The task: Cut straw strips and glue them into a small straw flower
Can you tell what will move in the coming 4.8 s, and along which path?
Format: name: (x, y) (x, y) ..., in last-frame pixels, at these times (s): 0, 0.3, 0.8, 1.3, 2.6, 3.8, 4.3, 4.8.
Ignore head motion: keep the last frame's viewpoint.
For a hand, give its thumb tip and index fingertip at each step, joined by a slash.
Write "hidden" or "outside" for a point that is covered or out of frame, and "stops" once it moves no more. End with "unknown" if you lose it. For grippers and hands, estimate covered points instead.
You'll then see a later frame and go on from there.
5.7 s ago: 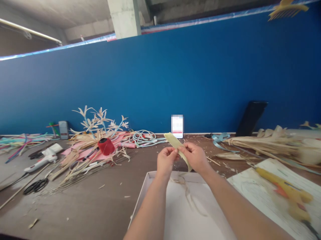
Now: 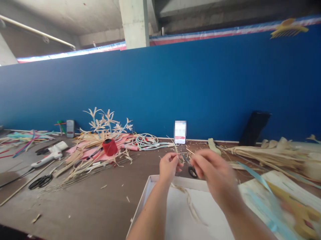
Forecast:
thin straw strip: (177, 151) (181, 151) (196, 152) (193, 152) (169, 148) (181, 154) (192, 158) (190, 156)
small black-handled scissors: (192, 168) (192, 168) (192, 168) (192, 168) (187, 162) (193, 155) (201, 150) (197, 151)
left hand: (179, 156)/(180, 155) (183, 159)/(184, 159) (182, 160)/(182, 163) (176, 155)/(174, 150) (166, 149)/(166, 148) (181, 156)/(181, 157) (190, 167)/(188, 170) (189, 162)/(188, 163)
right hand: (192, 154)/(188, 150) (180, 153)/(179, 155) (200, 146)/(198, 149) (193, 151)/(192, 156) (187, 164)/(183, 156) (191, 153)/(188, 149) (197, 151)/(198, 146) (192, 153)/(193, 147)

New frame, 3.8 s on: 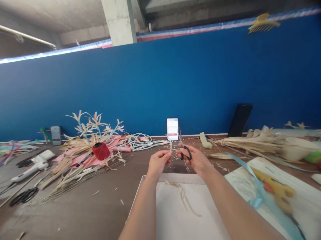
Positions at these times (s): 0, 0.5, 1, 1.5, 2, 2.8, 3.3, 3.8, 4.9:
thin straw strip: (172, 150) (182, 153) (181, 151) (176, 152) (179, 161) (174, 158) (178, 158) (178, 161) (165, 162)
small black-handled scissors: (184, 150) (191, 144) (187, 146) (182, 149) (183, 149) (192, 152) (183, 149) (181, 153) (175, 162)
left hand: (172, 152)/(172, 153) (181, 161)/(180, 165) (179, 157)/(180, 158) (177, 157)/(177, 159) (176, 157)/(176, 159) (173, 155)/(173, 157) (179, 160)/(178, 163) (173, 154)/(175, 155) (164, 150)/(164, 152)
right hand: (181, 148)/(179, 145) (187, 146)/(188, 141) (182, 148)/(184, 142) (179, 151)/(179, 145) (178, 154)/(180, 147) (188, 153)/(191, 150) (179, 153)/(179, 145) (176, 157)/(177, 147) (170, 164)/(168, 161)

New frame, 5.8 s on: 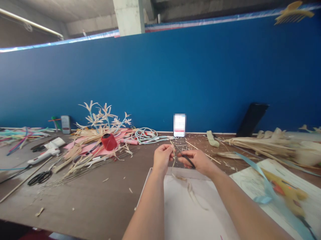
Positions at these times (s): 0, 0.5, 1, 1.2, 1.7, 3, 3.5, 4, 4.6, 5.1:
thin straw strip: (174, 156) (176, 154) (176, 148) (177, 148) (173, 147) (173, 153) (174, 153) (180, 151) (182, 150) (184, 147)
small black-handled scissors: (185, 158) (189, 156) (194, 160) (194, 160) (197, 156) (199, 156) (199, 157) (200, 155) (195, 156) (195, 156)
left hand: (174, 145)/(173, 148) (176, 147)/(175, 148) (176, 150)/(177, 149) (176, 151)/(177, 150) (176, 148)/(175, 148) (167, 143)/(167, 142) (169, 143)/(169, 143) (170, 144)/(170, 144) (174, 143)/(173, 144) (184, 142)/(183, 144)
right hand: (178, 160)/(177, 157) (185, 157)/(180, 155) (188, 162)/(184, 159) (188, 162)/(184, 159) (191, 157)/(199, 155) (196, 159)/(201, 155) (198, 158)/(201, 161) (200, 156)/(203, 157) (197, 144)/(193, 144) (187, 154)/(186, 157)

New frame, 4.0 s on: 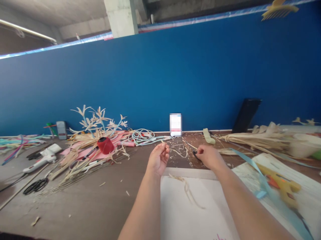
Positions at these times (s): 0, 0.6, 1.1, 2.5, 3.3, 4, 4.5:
thin straw strip: (175, 151) (177, 149) (179, 147) (186, 142) (190, 143) (197, 142) (197, 142)
left hand: (165, 145)/(165, 144) (169, 144)/(168, 144) (178, 142)/(178, 144) (166, 158)/(166, 159) (176, 150)/(176, 151) (168, 151)/(168, 152) (168, 154)/(168, 155)
right hand: (196, 154)/(198, 156) (191, 143)/(188, 143) (182, 154)/(181, 156) (190, 145)/(188, 148) (188, 145)/(185, 149) (193, 144)/(190, 146) (193, 144)/(189, 146)

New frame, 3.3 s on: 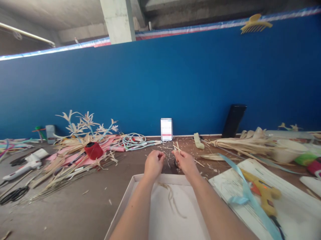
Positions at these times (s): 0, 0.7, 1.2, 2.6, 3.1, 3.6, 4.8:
thin straw strip: (177, 148) (184, 147) (185, 147) hidden (194, 147) (203, 149) (203, 148)
left hand: (163, 156)/(164, 157) (156, 157)/(156, 158) (156, 159)/(156, 160) (165, 158)/(166, 158) (171, 158)/(172, 157) (165, 155)/(166, 153) (173, 146)/(171, 148)

